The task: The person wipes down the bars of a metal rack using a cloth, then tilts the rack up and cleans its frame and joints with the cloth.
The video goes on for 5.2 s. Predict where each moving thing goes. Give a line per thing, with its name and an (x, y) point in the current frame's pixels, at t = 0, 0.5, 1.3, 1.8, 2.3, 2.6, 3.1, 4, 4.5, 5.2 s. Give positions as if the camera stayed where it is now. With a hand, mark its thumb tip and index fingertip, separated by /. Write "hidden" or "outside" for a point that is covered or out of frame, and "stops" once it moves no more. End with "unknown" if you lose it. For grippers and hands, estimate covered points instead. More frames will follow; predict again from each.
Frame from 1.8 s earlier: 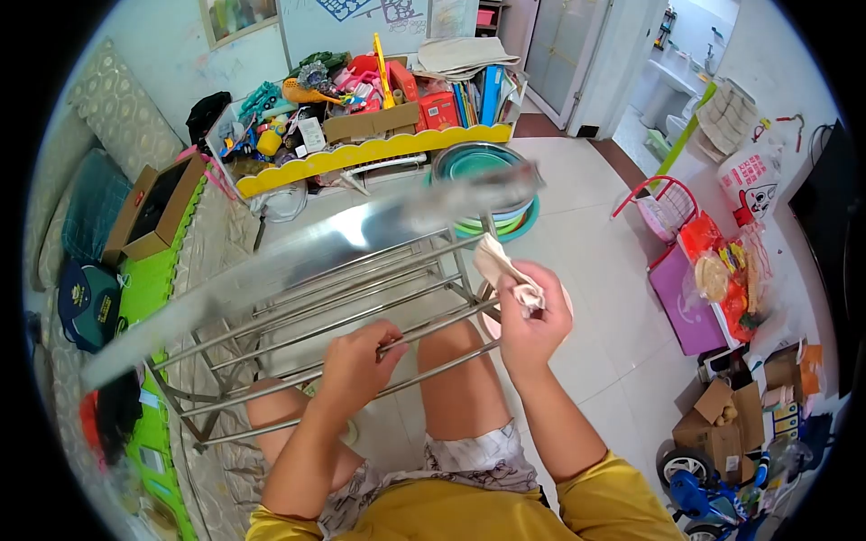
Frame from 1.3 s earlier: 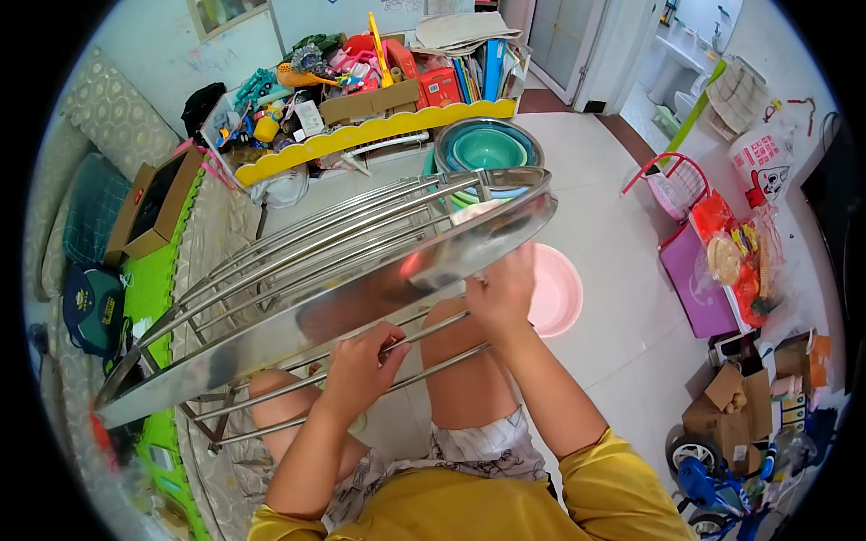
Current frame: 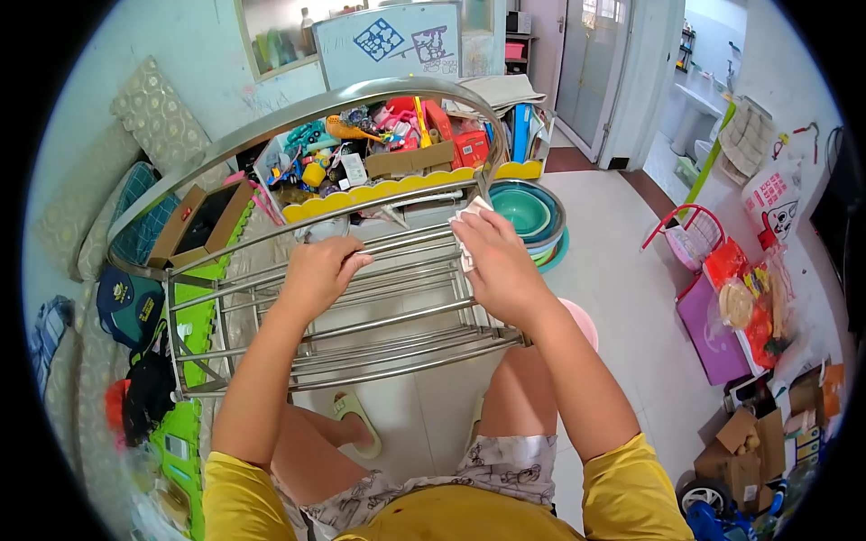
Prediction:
stainless steel rack with curved handle: (338, 277) (325, 286) (349, 277) (332, 263) (348, 256) (347, 256) (345, 262) (350, 235) (328, 247) (332, 234)
small pale pink cloth: (468, 227) (466, 242) (474, 249) (455, 238) (479, 219) (478, 218) (467, 223) (472, 213) (446, 222) (458, 204)
left hand: (369, 260)/(360, 249) (372, 274)/(350, 274) (385, 275)/(361, 278) (430, 232)/(428, 210) (481, 236)/(472, 218) (479, 229)/(466, 218) (464, 245)/(449, 234) (470, 226)/(464, 208) (442, 225)/(429, 222) (458, 214)/(446, 206)
right hand: (475, 266)/(459, 223) (462, 274)/(457, 232) (481, 256)/(465, 223) (455, 257)/(443, 195) (483, 258)/(487, 201) (484, 248)/(487, 197) (486, 252)/(485, 204) (487, 233)/(480, 164) (480, 243)/(460, 177) (472, 232)/(456, 169)

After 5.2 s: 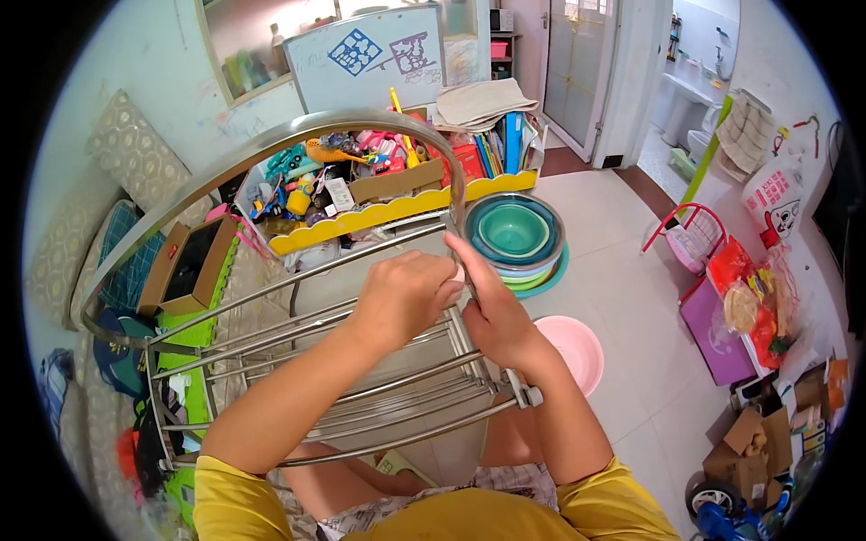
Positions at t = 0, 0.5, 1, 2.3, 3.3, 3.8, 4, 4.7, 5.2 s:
stainless steel rack with curved handle: (318, 325) (312, 325) (310, 327) (308, 336) (314, 397) (307, 390) (308, 389) (315, 408) (329, 414)
small pale pink cloth: (457, 276) (411, 290) (455, 280) (444, 291) (403, 374) (447, 349) (439, 353) (398, 389) (413, 381)
left hand: (457, 288)/(443, 281) (406, 303)/(403, 291) (454, 286)/(451, 272) (449, 304)/(444, 289) (400, 374)/(399, 358) (451, 336)/(439, 330) (443, 345)/(430, 340) (401, 374)/(392, 370) (416, 362)/(408, 359)
right hand: (475, 304)/(452, 236) (474, 306)/(448, 237) (476, 309)/(449, 238) (480, 321)/(447, 248) (478, 371)/(455, 306) (467, 367)/(447, 297) (467, 365)/(445, 300) (476, 380)/(454, 306) (486, 367)/(470, 297)

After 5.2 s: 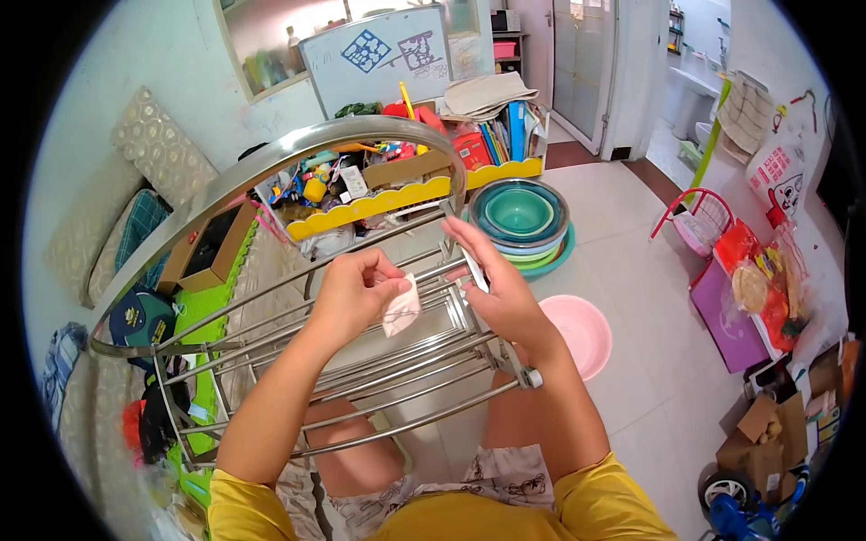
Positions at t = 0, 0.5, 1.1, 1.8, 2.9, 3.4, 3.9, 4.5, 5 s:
small pale pink cloth: (401, 306) (443, 272) (400, 287) (444, 273) (442, 273) (414, 286) (421, 285) (440, 275) (402, 290)
left hand: (404, 287)/(396, 283) (456, 263)/(443, 259) (404, 285)/(395, 280) (446, 275)/(439, 261) (451, 271)/(442, 263) (416, 289)/(410, 276) (424, 285)/(416, 276) (442, 283)/(433, 272) (407, 290)/(400, 279)

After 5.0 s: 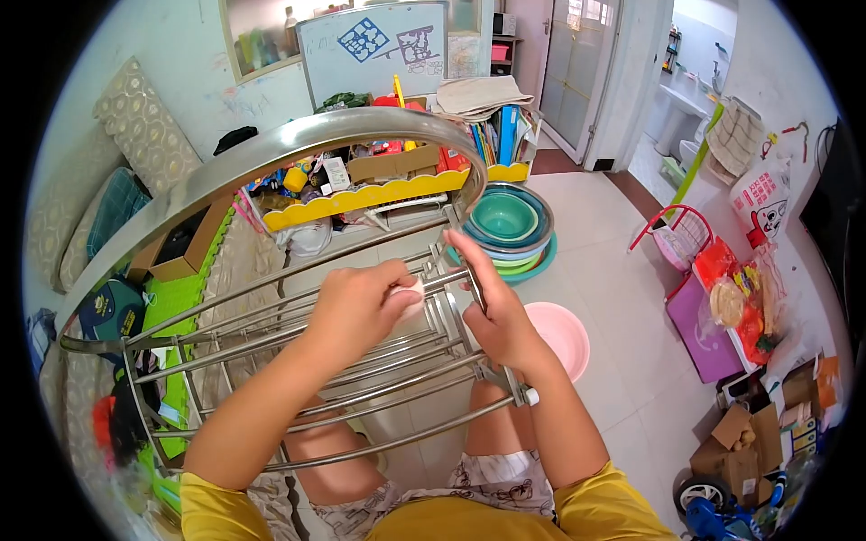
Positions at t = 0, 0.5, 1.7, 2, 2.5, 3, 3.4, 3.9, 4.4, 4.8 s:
small pale pink cloth: (409, 296) (457, 276) (427, 295) (443, 298) (445, 293) (441, 293) (443, 292) (449, 293) (460, 277) (455, 279)
left hand: (414, 297)/(406, 284) (459, 284)/(451, 273) (423, 292)/(415, 285) (445, 279)/(436, 270) (445, 289)/(449, 284) (445, 268)/(442, 292) (462, 276)/(456, 285) (462, 290)/(451, 289) (456, 289)/(452, 267) (456, 291)/(442, 286)

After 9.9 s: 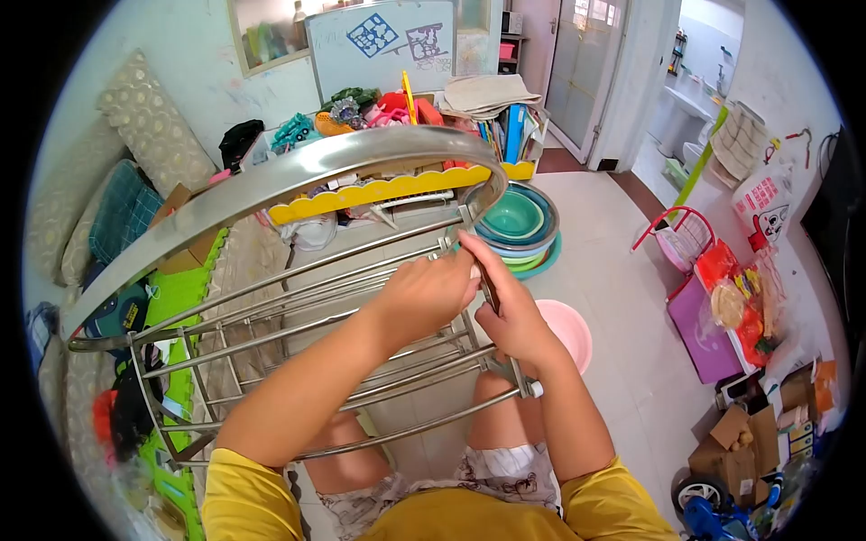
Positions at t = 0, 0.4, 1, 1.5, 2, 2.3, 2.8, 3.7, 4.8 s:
small pale pink cloth: (474, 273) (480, 269) (456, 283) (432, 294) (474, 281) (463, 284) (445, 288) (475, 278) (461, 298)
left hand: (471, 284)/(460, 266) (480, 280)/(468, 263) (457, 296)/(440, 282) (435, 305)/(416, 292) (472, 292)/(458, 273) (472, 291)/(461, 272) (444, 301)/(427, 288) (470, 289)/(461, 274) (471, 286)/(463, 289)

